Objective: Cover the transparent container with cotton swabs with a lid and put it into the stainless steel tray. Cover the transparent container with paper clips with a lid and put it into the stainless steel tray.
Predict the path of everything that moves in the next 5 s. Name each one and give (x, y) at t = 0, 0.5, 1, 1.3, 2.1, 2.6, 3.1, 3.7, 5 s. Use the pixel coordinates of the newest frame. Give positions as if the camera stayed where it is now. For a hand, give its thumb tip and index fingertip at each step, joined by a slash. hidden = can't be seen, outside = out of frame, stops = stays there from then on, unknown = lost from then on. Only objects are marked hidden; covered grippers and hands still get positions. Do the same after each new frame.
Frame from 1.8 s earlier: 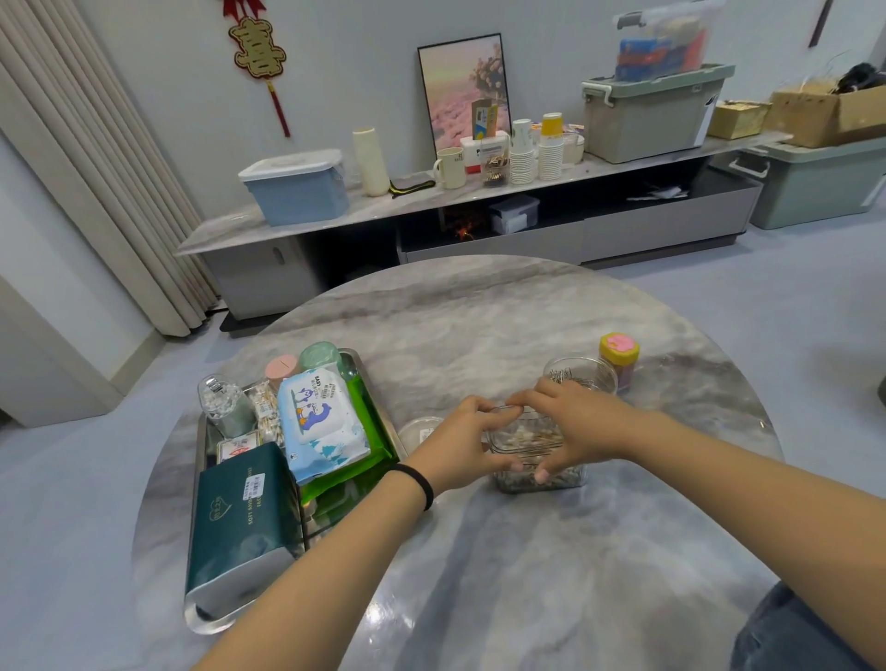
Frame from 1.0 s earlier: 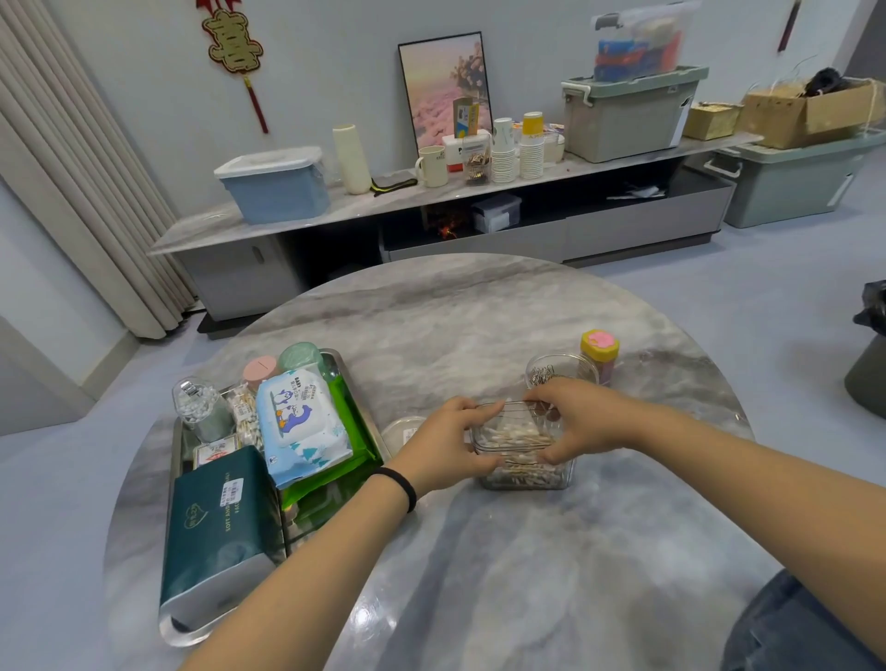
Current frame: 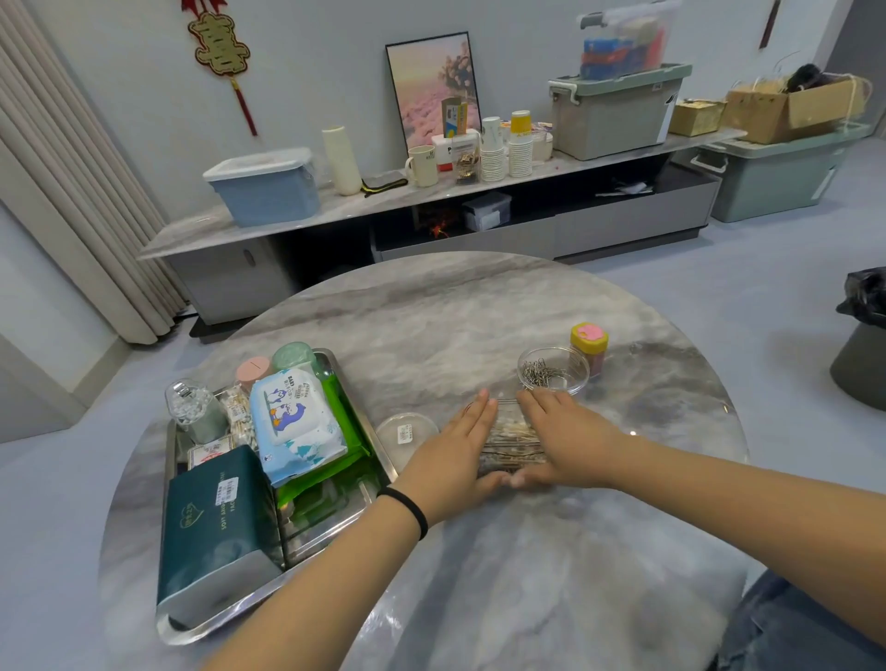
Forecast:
clear rectangular cotton swab container: (511, 448) (513, 450) (358, 459) (312, 490) (319, 512) (320, 505) stops
clear rectangular lid: (511, 432) (512, 433) (350, 436) (305, 476) (310, 495) (303, 492) stops
clear round paper clip jar: (552, 374) (552, 374) (552, 374) (552, 374) (552, 374) (552, 374) (552, 374) (551, 380) (482, 393)
clear round lid with sticker: (407, 437) (407, 437) (407, 437) (407, 437) (407, 437) (407, 437) (414, 432) (528, 351) (456, 368)
left hand: (513, 467)/(497, 388) (486, 458)/(495, 394) (338, 475)/(335, 400) (297, 517)/(297, 439) (327, 511)/(316, 445) (418, 465)/(409, 453) (422, 467)/(419, 425) (545, 380)/(523, 317) (497, 361)/(456, 338)
right hand: (507, 479)/(515, 390) (523, 472)/(509, 388) (377, 469)/(353, 377) (342, 496)/(321, 415) (350, 493)/(342, 435) (443, 463)/(432, 433) (477, 436)/(465, 411) (572, 375)/(545, 370) (505, 407)/(474, 348)

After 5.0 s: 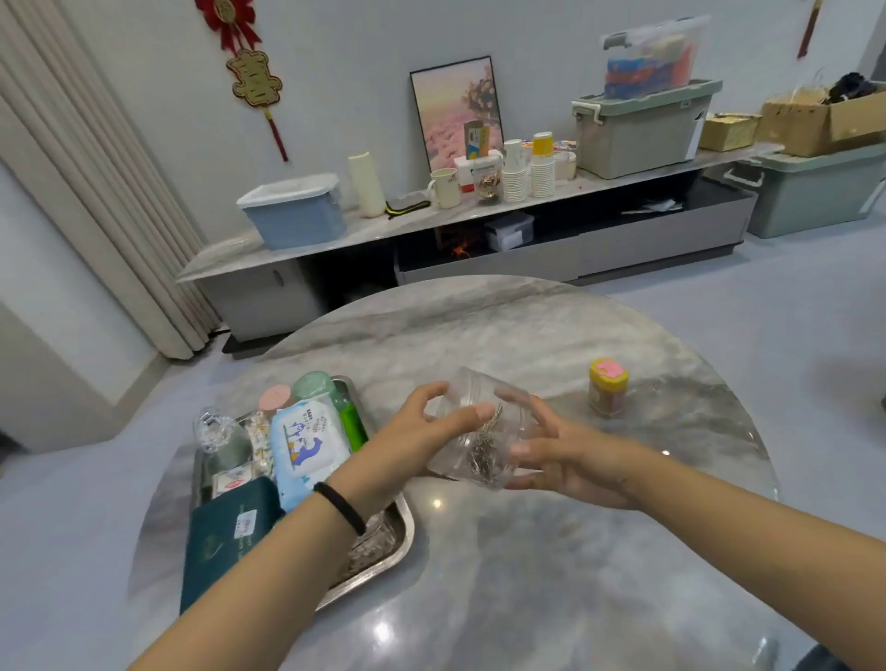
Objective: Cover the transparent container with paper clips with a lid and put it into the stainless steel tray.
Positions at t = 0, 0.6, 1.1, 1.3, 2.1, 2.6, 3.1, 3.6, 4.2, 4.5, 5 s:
clear round paper clip jar: (491, 437) (441, 458) (452, 457) (472, 466) (458, 465) (322, 445) (231, 439) (226, 453) (240, 460) (231, 462) (222, 475)
clear round lid with sticker: (462, 418) (390, 461) (403, 459) (419, 470) (412, 468) (306, 433) (218, 425) (217, 441) (231, 449) (222, 452) (216, 468)
left hand: (502, 416)/(465, 383) (403, 447)/(405, 438) (430, 494)/(402, 416) (451, 531)/(418, 413) (444, 512)/(413, 405) (335, 463)/(294, 381) (266, 443)/(195, 380) (212, 465)/(189, 428) (205, 458)/(212, 437) (197, 449)/(210, 419) (372, 434)/(383, 402)
right hand: (509, 466)/(482, 393) (442, 484)/(415, 415) (452, 458)/(418, 432) (457, 415)/(425, 492) (437, 420)/(410, 459) (358, 432)/(342, 442) (274, 439)/(277, 443) (224, 424)/(224, 404) (228, 432)/(236, 431) (234, 438)/(238, 428) (415, 399)/(423, 380)

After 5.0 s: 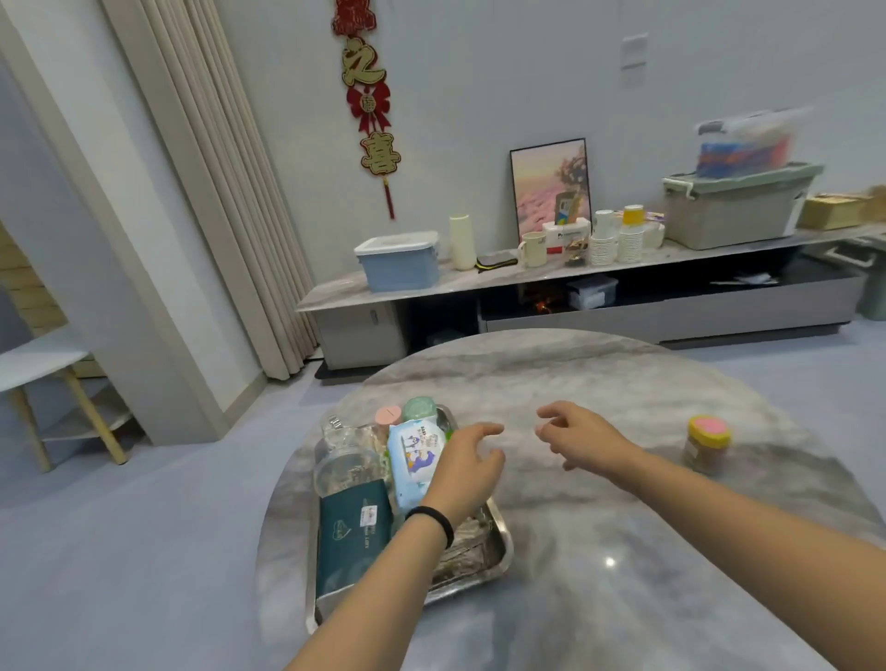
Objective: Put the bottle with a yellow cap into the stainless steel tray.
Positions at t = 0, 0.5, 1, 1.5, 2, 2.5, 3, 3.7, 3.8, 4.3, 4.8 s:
small bottle with yellow cap: (706, 444) (693, 441) (680, 437) (526, 444) (409, 423) (382, 440) (381, 442) (386, 452) stops
left hand: (498, 446)/(505, 421) (646, 434)/(654, 420) (651, 442)/(661, 424) (498, 462)/(512, 431) (369, 478)/(381, 461) (354, 487)/(368, 471) (346, 476)/(346, 457) (326, 475)/(335, 429) (324, 474)/(334, 429) (318, 472)/(330, 429) (336, 464)/(330, 430)
right hand: (536, 422)/(537, 408) (682, 422)/(674, 390) (675, 429)/(666, 399) (522, 453)/(517, 407) (396, 436)/(410, 397) (365, 450)/(374, 416) (366, 454)/(381, 423) (366, 459)/(383, 427) (364, 456)/(384, 427) (363, 458)/(385, 430) (364, 466)/(375, 426)

